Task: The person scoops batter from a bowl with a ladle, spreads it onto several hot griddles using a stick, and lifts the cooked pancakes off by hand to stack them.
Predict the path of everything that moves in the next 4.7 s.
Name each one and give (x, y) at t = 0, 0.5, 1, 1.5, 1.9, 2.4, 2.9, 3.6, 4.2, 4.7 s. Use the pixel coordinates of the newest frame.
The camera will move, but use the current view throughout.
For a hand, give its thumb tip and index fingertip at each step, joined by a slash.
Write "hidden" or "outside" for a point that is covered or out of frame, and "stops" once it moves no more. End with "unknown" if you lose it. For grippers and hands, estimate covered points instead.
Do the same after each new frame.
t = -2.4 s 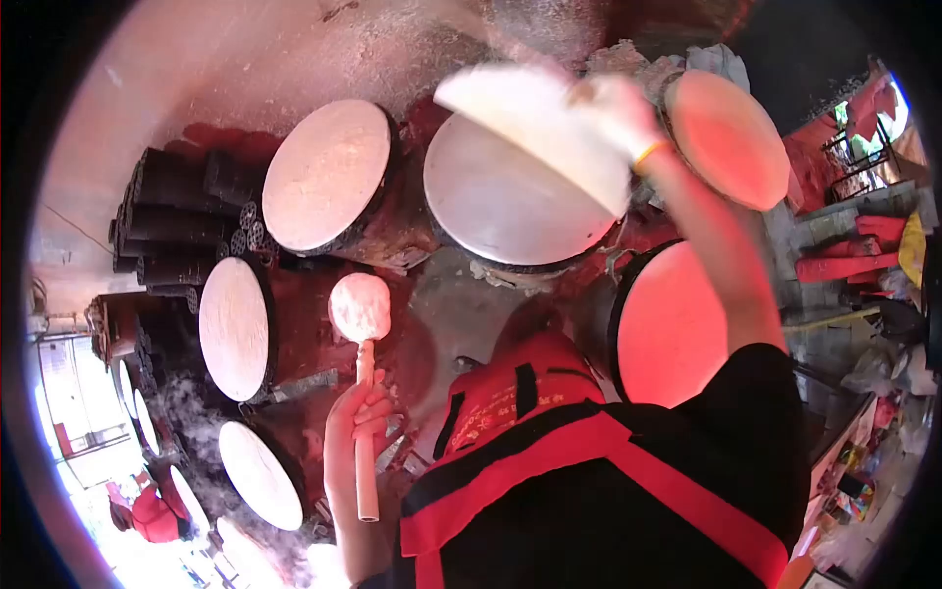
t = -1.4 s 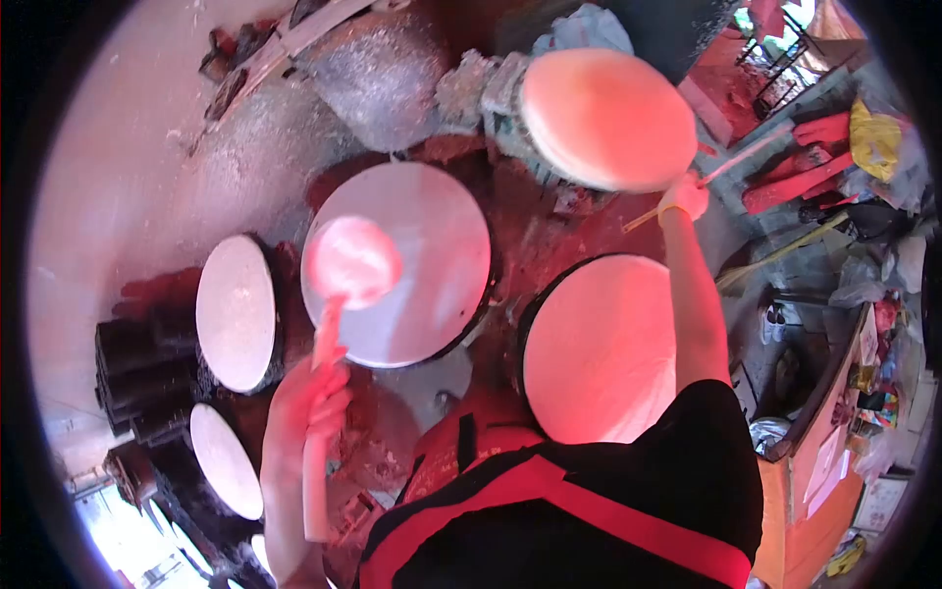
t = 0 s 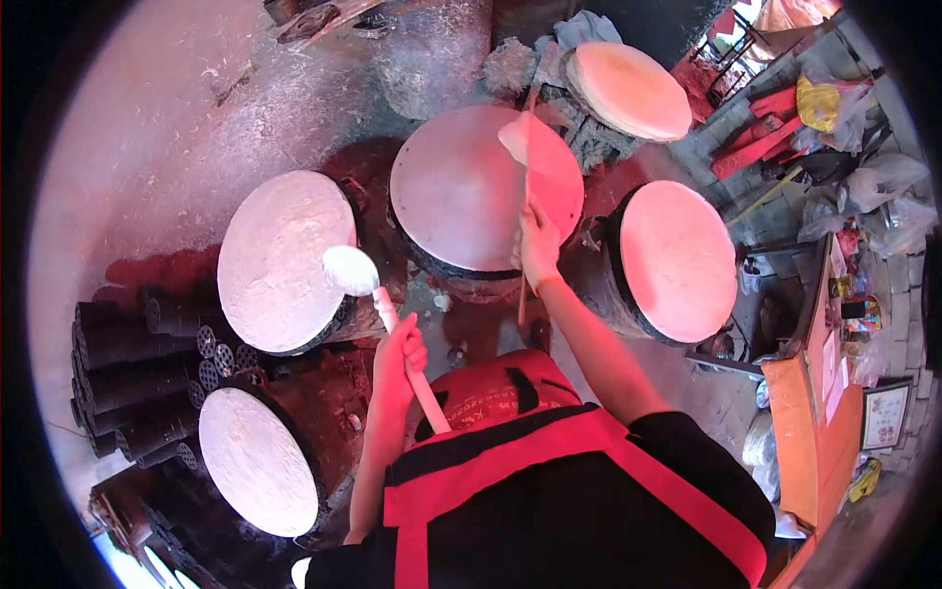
ladle with a pale handle: (383, 302) (387, 364) (430, 400) (456, 407) (489, 425) (471, 415) (382, 409) (351, 479) (375, 443) (431, 403)
long flat wooden spreading stick: (527, 199) (561, 202) (575, 185) (571, 185) (517, 189) (546, 219) (539, 286) (445, 268) (512, 280) (570, 256)
left hand: (409, 317)/(410, 330) (414, 359)/(417, 368) (453, 384)/(445, 380) (474, 386)/(466, 382) (504, 400)/(494, 399) (497, 402)/(488, 396) (410, 412)/(408, 401) (377, 489)/(374, 472) (405, 456)/(403, 440) (465, 417)/(455, 402)
right hand: (524, 207)/(527, 198) (568, 219)/(565, 209) (575, 186)/(568, 182) (574, 187)/(563, 186) (575, 197)/(559, 201) (603, 227)/(583, 223) (591, 328)/(580, 304) (441, 287)/(442, 275) (525, 306)/(522, 287) (592, 288)/(582, 272)

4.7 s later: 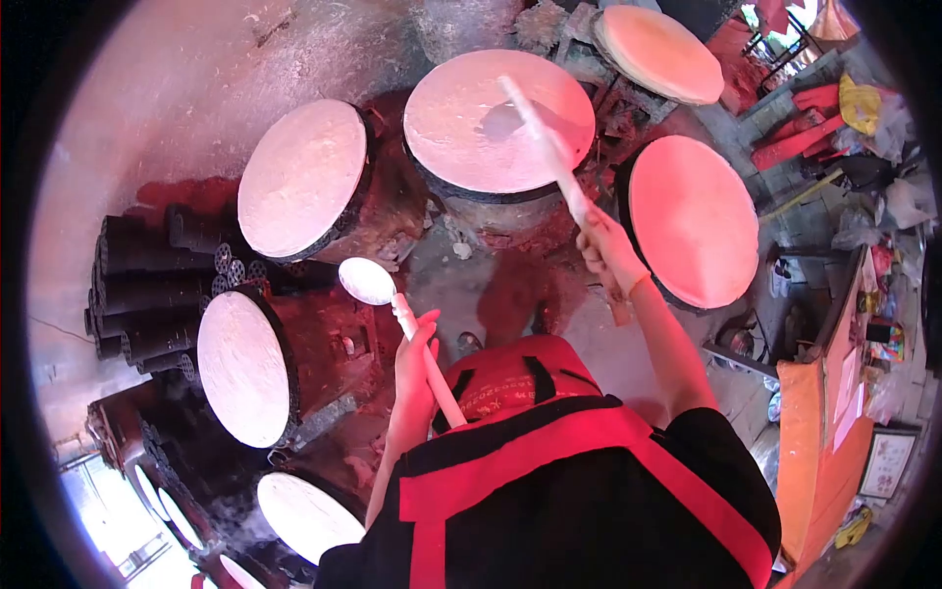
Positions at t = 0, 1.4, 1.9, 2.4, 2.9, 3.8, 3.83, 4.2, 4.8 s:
ladle with a pale handle: (400, 306) (437, 264) (434, 275) (443, 177) (416, 176) (579, 338) (585, 334) (620, 289) (580, 170)
long flat wooden spreading stick: (567, 184) (538, 170) (556, 175) (584, 214) (573, 198) (731, 124) (734, 129) (722, 127) (664, 87)
thin round pancake: (693, 221) (693, 221) (693, 221) (693, 221) (693, 221) (693, 221) (693, 221) (694, 223) (756, 53)
left hand: (430, 325)/(427, 313) (458, 286)/(458, 281) (450, 295)/(453, 291) (457, 184)/(452, 189) (415, 190)/(429, 191) (574, 351)/(585, 346) (580, 348)/(591, 343) (621, 306)/(627, 301) (589, 189)/(588, 191)
right hand: (587, 218)/(580, 203) (544, 194)/(549, 179) (555, 184)/(557, 172) (581, 257)/(589, 240) (567, 226)/(571, 209) (755, 174)/(753, 169) (756, 174)/(754, 170) (745, 176)/(744, 180) (782, 25)/(781, 18)

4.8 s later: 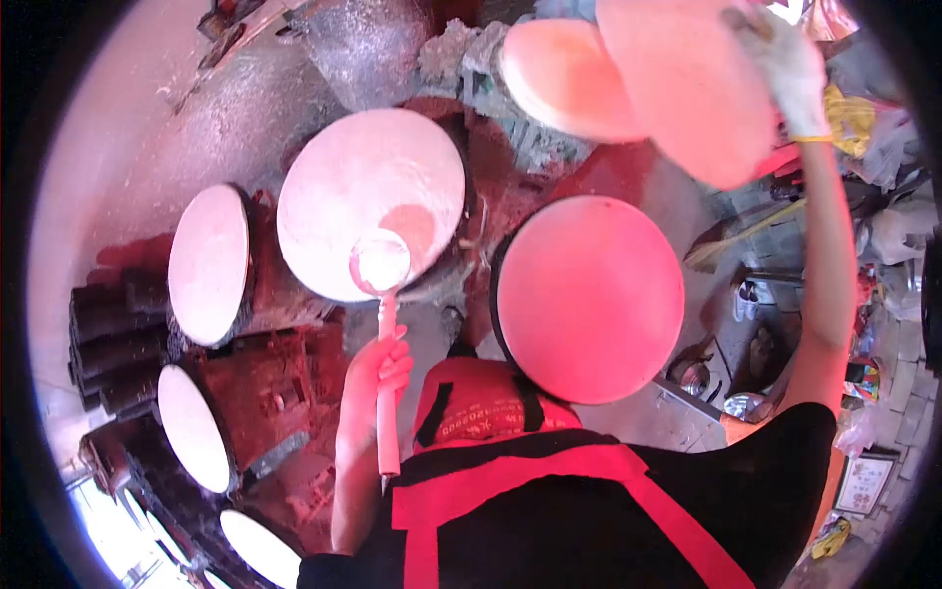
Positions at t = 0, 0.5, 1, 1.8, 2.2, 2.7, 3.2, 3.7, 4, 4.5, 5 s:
ladle with a pale handle: (387, 309) (322, 274) (406, 518) outside outside outside outside outside outside (712, 427) (791, 478)
long flat wooden spreading stick: (564, 132) (498, 101) (386, 393) outside outside outside outside (568, 558) (681, 570) (737, 416) (696, 385)
thin round pancake: (686, 81) (601, 82) stops
left hand: (390, 338)/(401, 329) (325, 296)/(335, 289) (409, 511)/(414, 519) outside outside outside outside outside outside (703, 448)/(697, 443) (772, 490)/(775, 480)
right hand: (734, 30)/(735, 19) (559, 117)/(558, 104) (456, 407)/(440, 401) outside outside outside outside (637, 539)/(623, 534) (718, 552)/(710, 540) (741, 443)/(736, 421) (689, 405)/(700, 382)

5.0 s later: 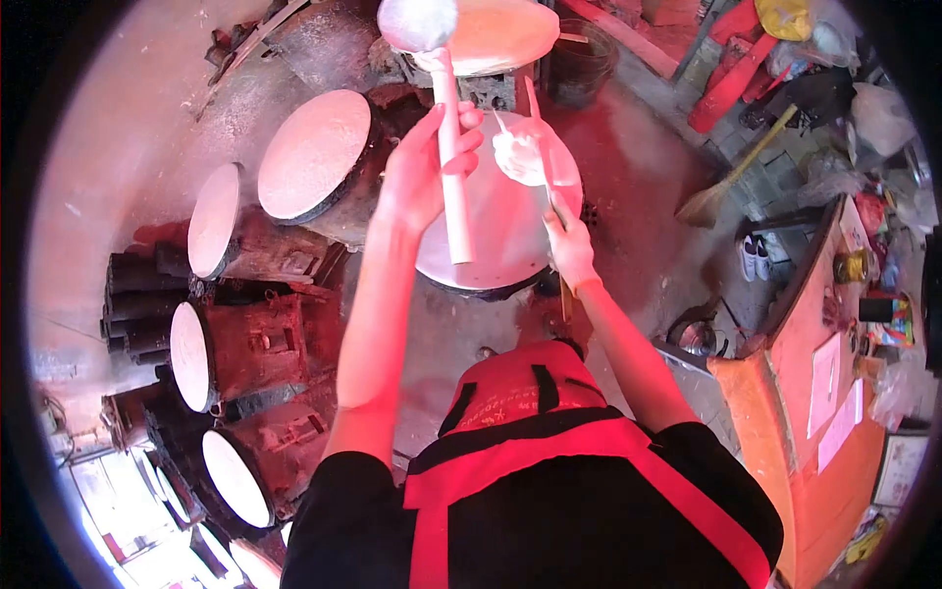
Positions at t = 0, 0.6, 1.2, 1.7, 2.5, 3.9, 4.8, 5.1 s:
ladle with a pale handle: (443, 81) (356, 317) (365, 342) (389, 351) (432, 374) (372, 429) (371, 443) (386, 428)
long flat wooden spreading stick: (551, 191) (500, 194) (491, 215) (510, 202) (559, 188) (464, 277) (455, 296) (515, 289)
left hand: (443, 105)/(466, 109) (388, 358)/(384, 365) (396, 372)/(400, 379) (430, 376)/(431, 379) (478, 383)/(474, 376) (404, 454)/(406, 446) (403, 474)/(402, 459) (419, 460)/(417, 445)
right hand: (552, 214)/(559, 191) (493, 211)/(504, 195) (497, 242)/(500, 226) (518, 217)/(514, 204) (574, 188)/(562, 187) (468, 314)/(459, 309) (449, 302)/(445, 294) (527, 320)/(524, 304)

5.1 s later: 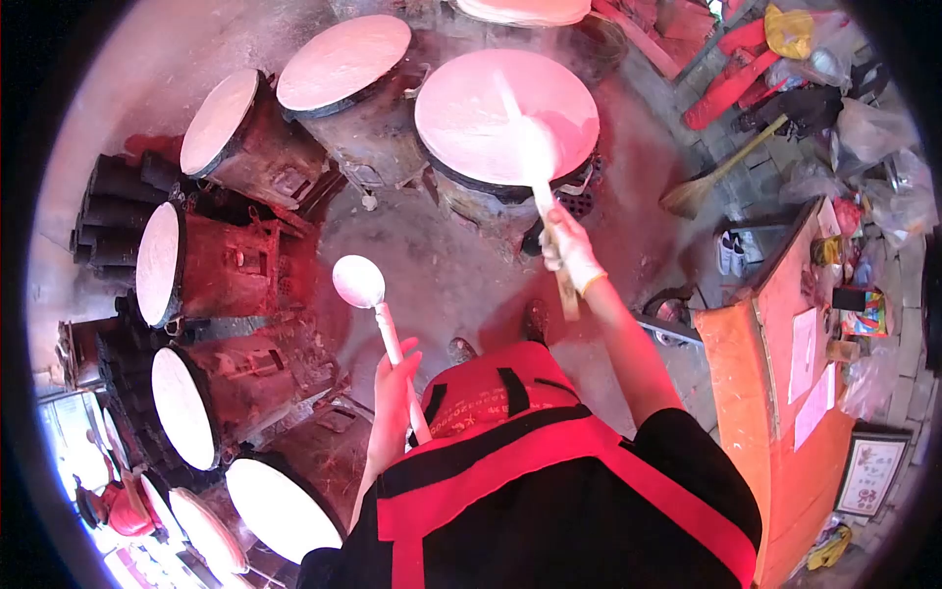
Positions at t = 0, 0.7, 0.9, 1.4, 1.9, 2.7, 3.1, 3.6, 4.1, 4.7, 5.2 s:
ladle with a pale handle: (383, 315) (477, 248) (489, 245) (502, 203) (517, 162) (272, 251) (205, 255) (160, 303) (133, 285) (135, 218) (154, 117)
long flat wooden spreading stick: (540, 184) (548, 162) (606, 165) (590, 158) (570, 154) (424, 213) (267, 135) (166, 216) (159, 181) (214, 10) outside
thin round pancake: (219, 121) (219, 121) (219, 121) (219, 121) (219, 121) (219, 121) (219, 121) (219, 121) (215, 122) (242, 45) outside
left hand: (416, 355)/(413, 342) (491, 278)/(497, 277) (500, 270)/(505, 272) (508, 224)/(510, 230) (514, 166)/(519, 177) (285, 266)/(288, 276) (208, 256)/(211, 257) (164, 304)/(166, 299) (134, 296)/(135, 288) (135, 227)/(138, 223) (142, 129)/(146, 119)
right hand: (549, 213)/(545, 202) (577, 189)/(563, 180) (611, 182)/(605, 175) (619, 194)/(610, 185) (612, 213)/(599, 198) (473, 274)/(479, 239) (299, 154)/(306, 157) (190, 194)/(196, 190) (178, 172)/(183, 163) (210, 23)/(219, 21) outside

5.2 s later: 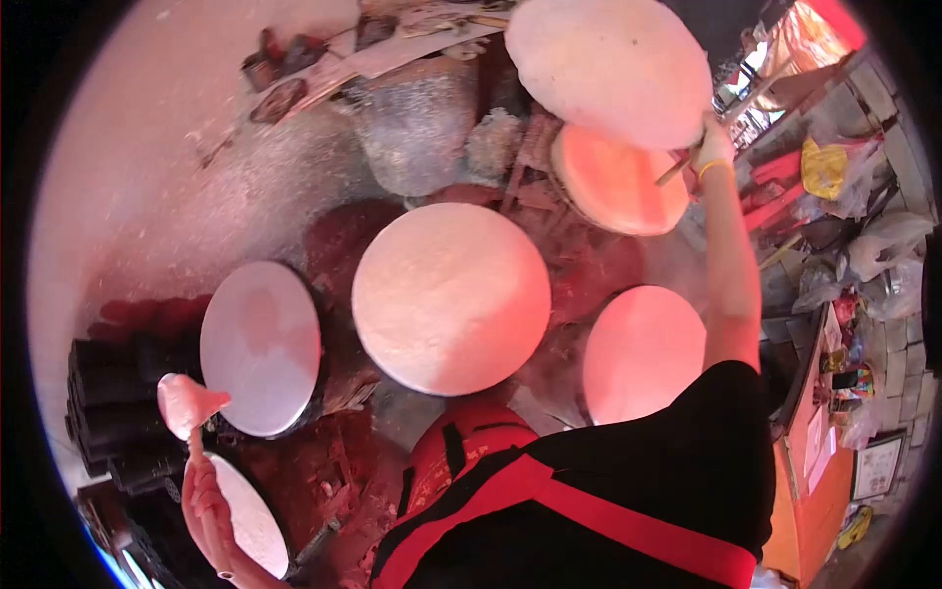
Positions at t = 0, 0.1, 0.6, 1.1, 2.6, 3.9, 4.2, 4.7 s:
ladle with a pale handle: (196, 445) (192, 426) (168, 375) (238, 324) (237, 504) (280, 521) (308, 529) (307, 532)
long flat wooden spreading stick: (729, 118) (715, 171) (690, 217) (485, 267) (263, 368) (267, 318) (261, 354) (302, 345)
thin round pancake: (608, 66) (633, 107) (619, 170) stops
left hand: (186, 467)/(187, 459) (178, 450)/(188, 422) (167, 403)/(162, 389) (248, 330)/(254, 329) (257, 502)/(262, 510) (295, 511)/(291, 503) (322, 519)/(319, 511) (324, 523)/(324, 516)
right hand: (707, 108)/(701, 114) (700, 157)/(697, 161) (675, 224)/(670, 226) (496, 299)/(493, 321) (270, 381)/(272, 364) (270, 325)/(267, 317) (287, 328)/(280, 333) (320, 345)/(310, 340)

